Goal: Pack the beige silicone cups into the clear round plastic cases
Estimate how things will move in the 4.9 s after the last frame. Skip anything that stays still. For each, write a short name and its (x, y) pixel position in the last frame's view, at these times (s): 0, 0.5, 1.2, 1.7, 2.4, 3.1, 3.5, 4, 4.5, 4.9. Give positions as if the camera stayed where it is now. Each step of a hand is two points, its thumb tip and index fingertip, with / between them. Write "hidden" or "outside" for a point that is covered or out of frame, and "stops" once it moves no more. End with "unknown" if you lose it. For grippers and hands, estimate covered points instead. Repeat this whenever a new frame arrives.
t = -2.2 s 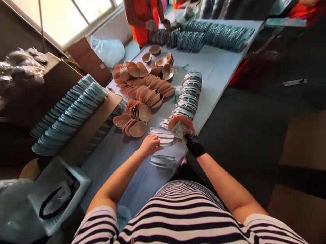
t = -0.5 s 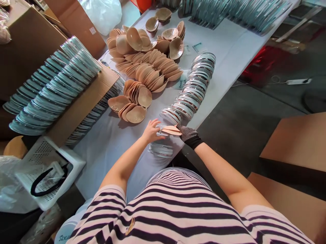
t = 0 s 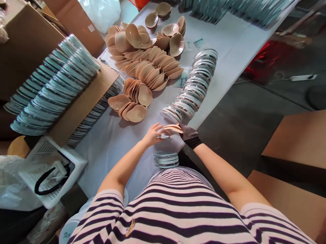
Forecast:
pair of beige silicone cups: (172, 129) (170, 133) (166, 133) (167, 131) (163, 129) (165, 129) (166, 126) (166, 130) stops
left hand: (162, 141)/(162, 137) (164, 141)/(163, 134) (163, 139)/(161, 128) (159, 138)/(157, 133) (154, 134)/(155, 133) (161, 127)/(161, 122) (165, 128)/(163, 120) (164, 133)/(165, 132) (163, 133)/(160, 133) (163, 134)/(162, 133)
right hand: (178, 129)/(176, 126) (176, 135)/(174, 132) (170, 135)/(171, 131) (175, 133)/(173, 131) (170, 129)/(169, 127) (170, 130)/(169, 129) unknown

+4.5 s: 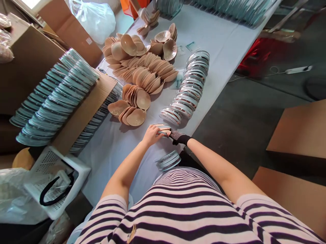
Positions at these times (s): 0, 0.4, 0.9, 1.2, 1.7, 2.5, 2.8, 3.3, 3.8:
pair of beige silicone cups: (165, 131) (165, 134) hidden hidden hidden hidden hidden (156, 128) (161, 134)
clear round plastic case: (164, 131) (164, 135) (164, 138) (164, 141) (163, 139) (163, 129) (163, 130) (156, 128) (160, 134)
left hand: (163, 135)/(160, 135) (163, 135)/(162, 134) (167, 147)/(167, 138) (167, 148)/(164, 144) (166, 143)/(165, 132) (165, 166)/(165, 153) (152, 138)/(150, 134) (142, 125)/(150, 120) (144, 130)/(146, 121)
right hand: (165, 137)/(165, 133) (165, 139)/(165, 133) (168, 139)/(170, 140) (167, 143)/(169, 144) (166, 147)/(164, 138) (162, 135)/(167, 120) (164, 135)/(171, 125) (164, 130)/(163, 126) unknown

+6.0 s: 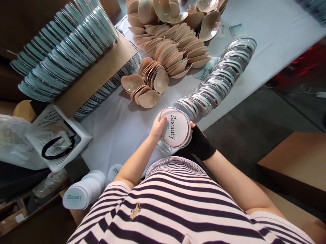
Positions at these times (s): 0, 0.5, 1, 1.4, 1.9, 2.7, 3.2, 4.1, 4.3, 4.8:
pair of beige silicone cups: (175, 127) (168, 123) (171, 125) (167, 128) (181, 115) hidden hidden hidden hidden hidden
clear round plastic case: (175, 128) (175, 125) (176, 125) (170, 130) (179, 116) (187, 105) (187, 105) hidden hidden hidden
pair of beige silicone cups: hidden hidden hidden (148, 99) (148, 99) (148, 99) (149, 99) (172, 108) (179, 117) (173, 132)
left hand: (167, 116)/(168, 111) (144, 116)/(161, 105) (156, 123)/(160, 114) (160, 119)/(164, 119) (164, 149)/(167, 133) (177, 131)/(171, 118) (161, 104)/(157, 100) (171, 100)/(167, 107) (175, 111)/(174, 115) (173, 124)/(171, 127)
right hand: (188, 121)/(174, 122) (174, 139)/(170, 123) (176, 137)/(176, 124) (174, 143)/(169, 133) (179, 123)/(180, 112) (198, 77)/(196, 75) unknown

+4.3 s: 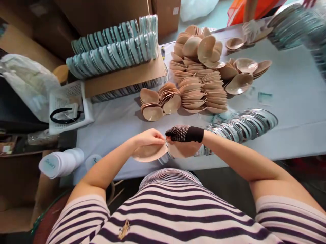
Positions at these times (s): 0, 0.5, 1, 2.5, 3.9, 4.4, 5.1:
pair of beige silicone cups: (167, 149) (154, 159) (163, 169) (151, 172) (166, 139) (167, 138) (158, 139)
left hand: (165, 142)/(164, 145) (157, 153)/(155, 153) (161, 169)/(157, 168) (145, 175)/(155, 168) (163, 131)/(169, 130) (161, 128)/(166, 130) (155, 137)/(154, 129)
right hand: (170, 138)/(169, 141) (158, 148)/(159, 148) (163, 152)/(162, 150) unknown

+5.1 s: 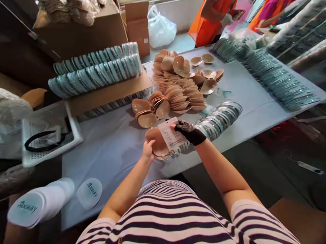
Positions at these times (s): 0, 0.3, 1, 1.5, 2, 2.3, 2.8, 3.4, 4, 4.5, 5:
clear round plastic case: hidden hidden (157, 156) (158, 153) (161, 151) (162, 151) (161, 153) (161, 154) (163, 162) (165, 159) (165, 159)
pair of beige silicone cups: (158, 142) (152, 164) (182, 166) (180, 164) (179, 166) (179, 166) (172, 166) (168, 165) (166, 162) (168, 160) hidden
small printed sachet: (172, 134) (153, 167) (180, 167) (177, 166) (176, 168) (176, 167) hidden hidden hidden hidden hidden
left hand: (155, 141)/(153, 135) (146, 152)/(152, 150) (159, 160)/(160, 156) (162, 157)/(162, 150) (163, 162)/(165, 152) (163, 162)/(164, 153) (159, 160)/(159, 157) (160, 162)/(162, 157) (158, 167)/(160, 163) (160, 166)/(163, 164) (166, 166)/(165, 161)
right hand: (168, 127)/(166, 130) (151, 156)/(154, 145) (183, 171)/(183, 171) (183, 171)/(185, 165) (183, 173)/(183, 168) (182, 174)/(183, 169) (175, 174)/(178, 164) (173, 174)/(173, 164) (169, 165)/(169, 161) (170, 166)/(170, 161) (165, 165)/(165, 165)

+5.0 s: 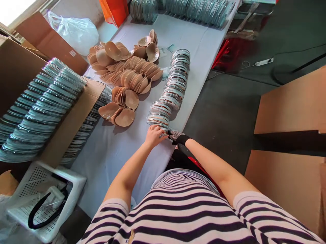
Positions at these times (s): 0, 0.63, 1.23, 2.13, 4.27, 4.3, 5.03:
stack of filled clear cases: (162, 110) (162, 110) (162, 110) (166, 122) (175, 121) (174, 121) (172, 119)
left hand: (166, 137)/(163, 134) (167, 140)/(164, 138) (160, 138)/(157, 126) (161, 121)/(152, 115) (163, 102)/(162, 103) (162, 101)/(162, 103) (161, 100)/(161, 106)
right hand: (165, 137)/(166, 137) (162, 136)/(165, 139) (166, 125)/(166, 123) (168, 102)/(168, 97) unknown

